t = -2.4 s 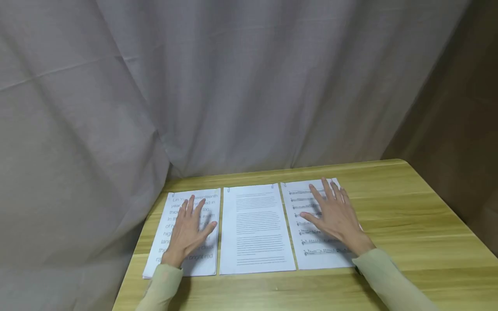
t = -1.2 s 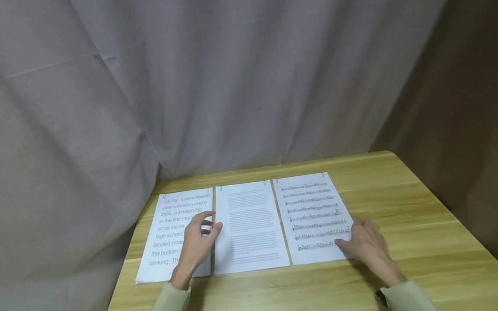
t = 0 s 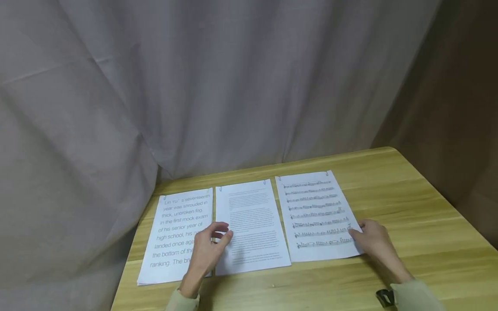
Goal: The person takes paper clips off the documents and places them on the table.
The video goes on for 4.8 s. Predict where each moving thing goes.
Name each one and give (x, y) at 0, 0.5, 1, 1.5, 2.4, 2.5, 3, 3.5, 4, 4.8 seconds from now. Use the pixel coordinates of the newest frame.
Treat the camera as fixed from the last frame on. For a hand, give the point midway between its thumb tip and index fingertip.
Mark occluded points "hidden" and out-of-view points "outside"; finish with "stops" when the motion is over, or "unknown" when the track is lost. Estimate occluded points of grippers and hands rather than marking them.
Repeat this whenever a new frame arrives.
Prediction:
sheet music document: (317, 215) (319, 212) (302, 225) (286, 240) (288, 253) (288, 256) (288, 261) (290, 264) stops
red paper clip: (327, 174) (329, 161) (314, 165) (298, 176) (304, 190) (306, 194) (310, 201) (313, 204) (315, 206) (322, 203)
red paper clip: (279, 179) (278, 176) (257, 178) (241, 191) (242, 198) (243, 200) (247, 205) (250, 207) (253, 206) (255, 207)
left hand: (239, 228) (246, 228) (259, 222) (264, 228) (266, 241) (266, 243) (267, 250) (269, 252) stops
right hand: (361, 229) (365, 226) (352, 242) (335, 260) (330, 209) (326, 201) (317, 199) (317, 205) (320, 206) (329, 202)

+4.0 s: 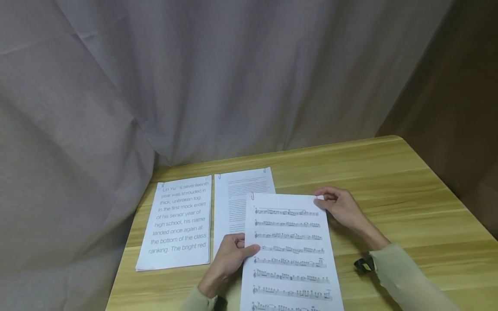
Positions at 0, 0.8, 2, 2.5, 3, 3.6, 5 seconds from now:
sheet music document: (290, 257) (290, 256) (281, 250) (282, 251) (281, 250) (281, 250) (294, 262)
red paper clip: (316, 197) (324, 194) (347, 190) stops
red paper clip: (252, 196) (254, 197) (243, 193) (244, 193) (242, 193) (242, 193) (262, 201)
right hand: (320, 198) (330, 193) (352, 190) (353, 190) (353, 190) (362, 182) (272, 200)

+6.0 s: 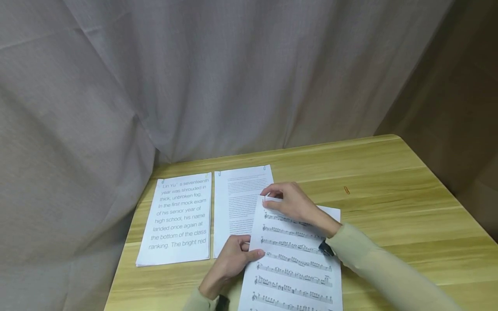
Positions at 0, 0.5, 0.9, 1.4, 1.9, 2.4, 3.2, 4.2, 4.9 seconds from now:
red paper clip: (264, 199) (264, 199) (266, 198) (267, 197) (271, 191) (298, 182) (342, 181) (349, 187) (352, 188)
right hand: (271, 199) (271, 199) (272, 199) (273, 198) (277, 192) (303, 184) (348, 179) (356, 184) (359, 186)

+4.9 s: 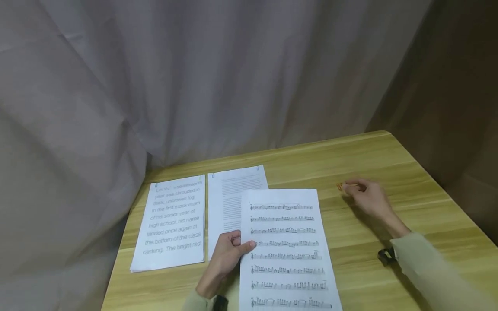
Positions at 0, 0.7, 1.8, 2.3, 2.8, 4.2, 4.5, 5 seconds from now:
sheet music document: (286, 251) (303, 223) (313, 202) (314, 198) (314, 199) (315, 203) stops
small-print text document: (229, 207) (229, 207) (229, 207) (229, 207) (229, 207) (229, 207) (243, 210) (244, 210)
left hand: (265, 238) (277, 215) (287, 205) (263, 203) (224, 217) stops
right hand: (350, 184) (340, 214) (350, 198) (350, 196) (349, 199) (355, 205) (357, 208) (361, 209)

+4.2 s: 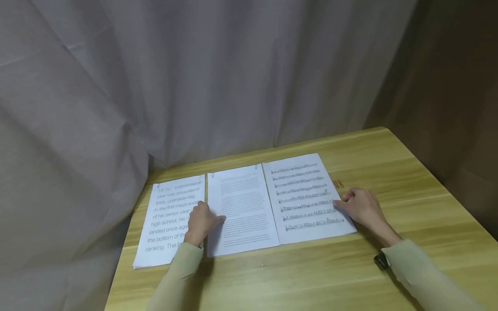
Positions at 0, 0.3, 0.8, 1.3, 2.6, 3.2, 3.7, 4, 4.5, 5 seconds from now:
small-print text document: (240, 208) (240, 209) (240, 209) (238, 209) (251, 236) (257, 245) (262, 253) stops
blue paper clip: (256, 168) (255, 168) (256, 168) (256, 168) (281, 179) (286, 185) (286, 189) (286, 189) (287, 188) (291, 187)
blue paper clip: (212, 175) (213, 176) (212, 172) (212, 172) (222, 178) (225, 187) (226, 198) stops
left hand: (224, 214) (224, 216) (221, 214) (217, 207) (230, 235) (235, 246) (246, 256) stops
right hand: (346, 203) (348, 206) (352, 207) (349, 206) (296, 182) (293, 185) (291, 189) (292, 189) (293, 190) (298, 187)

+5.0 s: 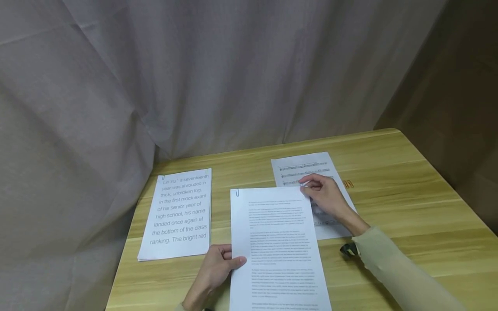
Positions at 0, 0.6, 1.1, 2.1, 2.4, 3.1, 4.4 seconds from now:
blue paper clip: (301, 185) (317, 179) (340, 181) (353, 183) stops
blue paper clip: (237, 193) (237, 191) (232, 190) (231, 188) (231, 188) (234, 188) (254, 191)
right hand: (309, 185) (324, 180) (347, 181) (361, 179) (361, 179) (357, 165) (260, 192)

